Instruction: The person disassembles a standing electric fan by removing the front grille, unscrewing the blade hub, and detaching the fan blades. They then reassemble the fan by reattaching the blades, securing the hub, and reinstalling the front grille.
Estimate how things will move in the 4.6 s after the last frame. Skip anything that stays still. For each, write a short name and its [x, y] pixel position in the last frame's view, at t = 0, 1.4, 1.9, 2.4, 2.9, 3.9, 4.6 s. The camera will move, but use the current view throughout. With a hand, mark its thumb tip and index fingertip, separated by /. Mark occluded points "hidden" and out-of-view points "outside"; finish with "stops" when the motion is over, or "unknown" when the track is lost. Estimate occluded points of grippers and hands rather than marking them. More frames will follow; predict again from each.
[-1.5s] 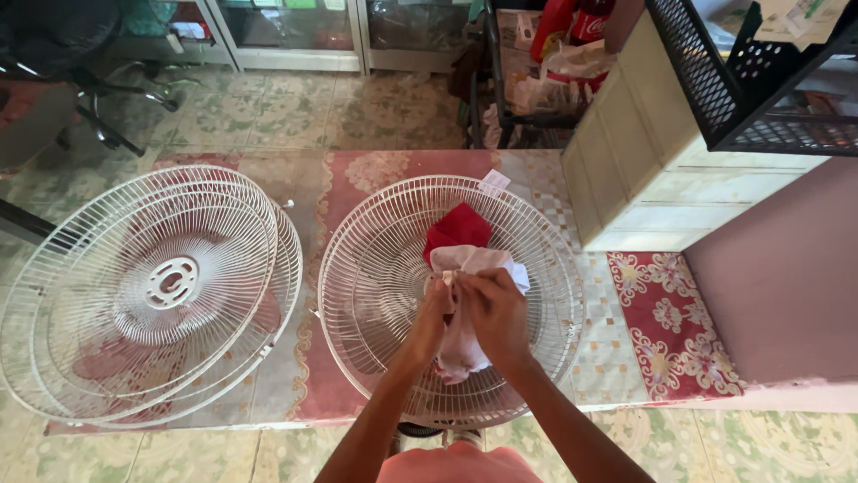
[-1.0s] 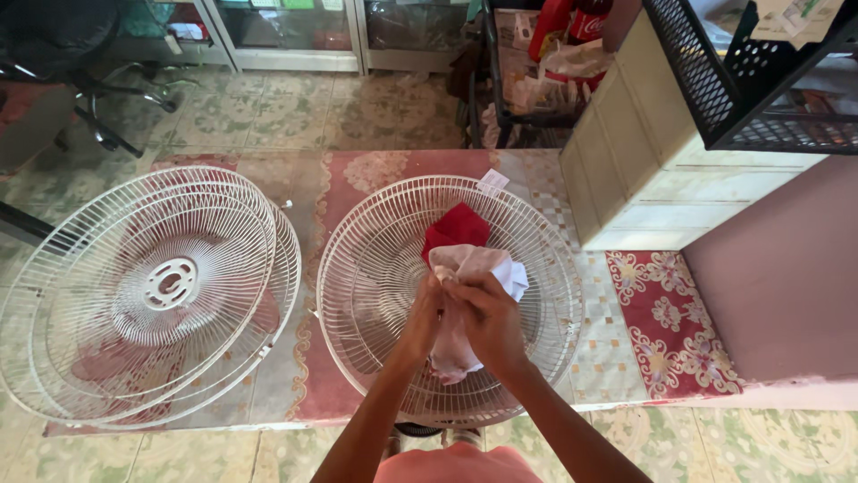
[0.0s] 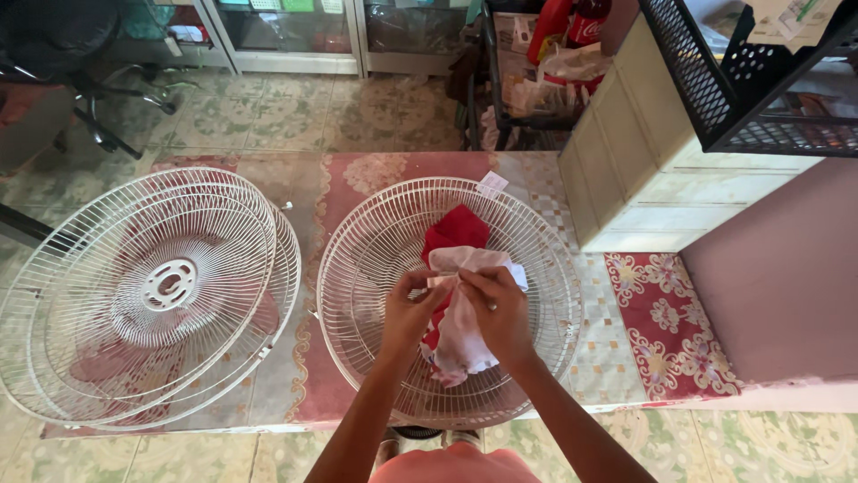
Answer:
left hand: [445, 285]/[438, 276] [455, 296]/[445, 286] [451, 293]/[444, 287] [450, 295]/[451, 280] [462, 299]/[453, 285] [442, 296]/[439, 276] [460, 301]/[449, 296]
right hand: [465, 289]/[464, 272] [467, 286]/[463, 273] [479, 281]/[477, 264] [490, 276]/[485, 272] [473, 292]/[474, 277] [487, 265]/[475, 267] [472, 274]/[473, 261]

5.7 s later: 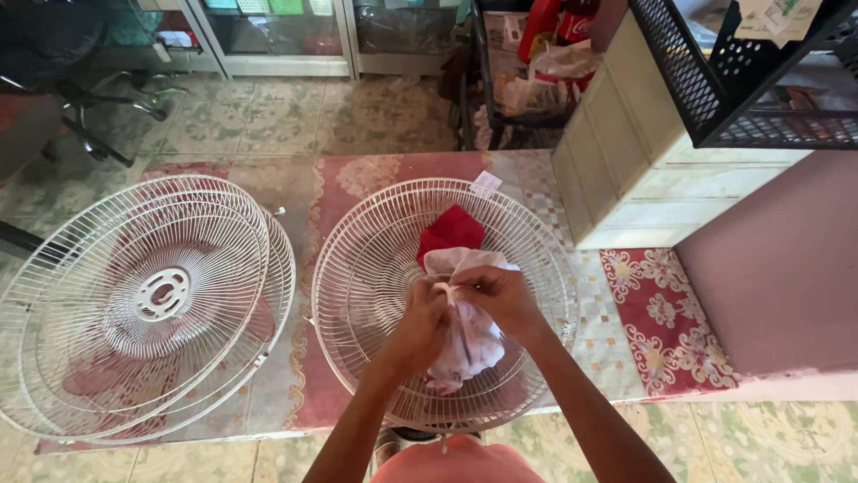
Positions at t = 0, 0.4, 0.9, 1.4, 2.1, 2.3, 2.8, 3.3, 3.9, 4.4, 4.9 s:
left hand: [450, 314]/[453, 305] [454, 305]/[451, 290] [455, 305]/[458, 285] [453, 309]/[447, 286] [447, 305]/[443, 293] [446, 302]/[442, 280] [450, 299]/[446, 283] [450, 304]/[443, 285] [454, 302]/[447, 296] [454, 299]/[447, 291] [455, 298]/[440, 293]
right hand: [460, 294]/[455, 281] [474, 292]/[472, 269] [480, 292]/[476, 287] [487, 284]/[480, 280] [459, 298]/[463, 286] [457, 294]/[464, 287] [471, 303]/[467, 281] [459, 298]/[467, 284] [462, 299]/[469, 284] [465, 299]/[472, 281] [481, 289]/[478, 285]

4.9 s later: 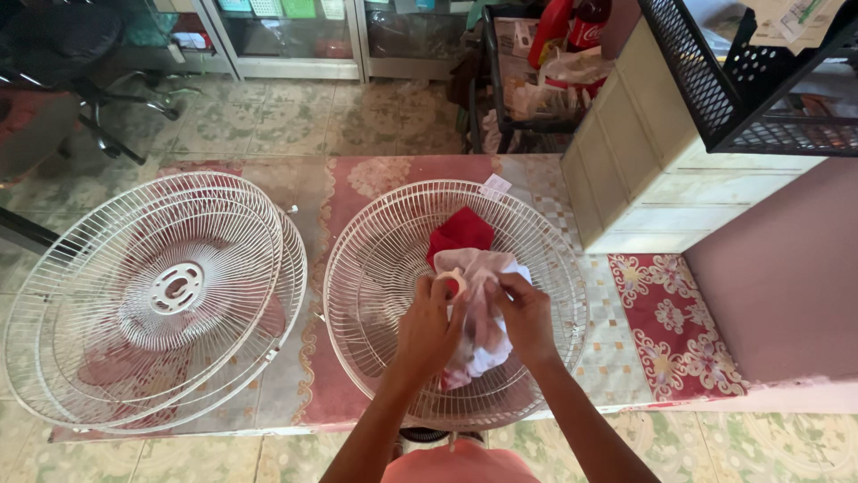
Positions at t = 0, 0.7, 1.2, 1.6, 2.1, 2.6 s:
right hand: [491, 287]/[488, 283] [472, 291]/[468, 276] [473, 289]/[465, 277] [490, 263]/[487, 255] [473, 285]/[468, 274] [467, 287]/[465, 276]

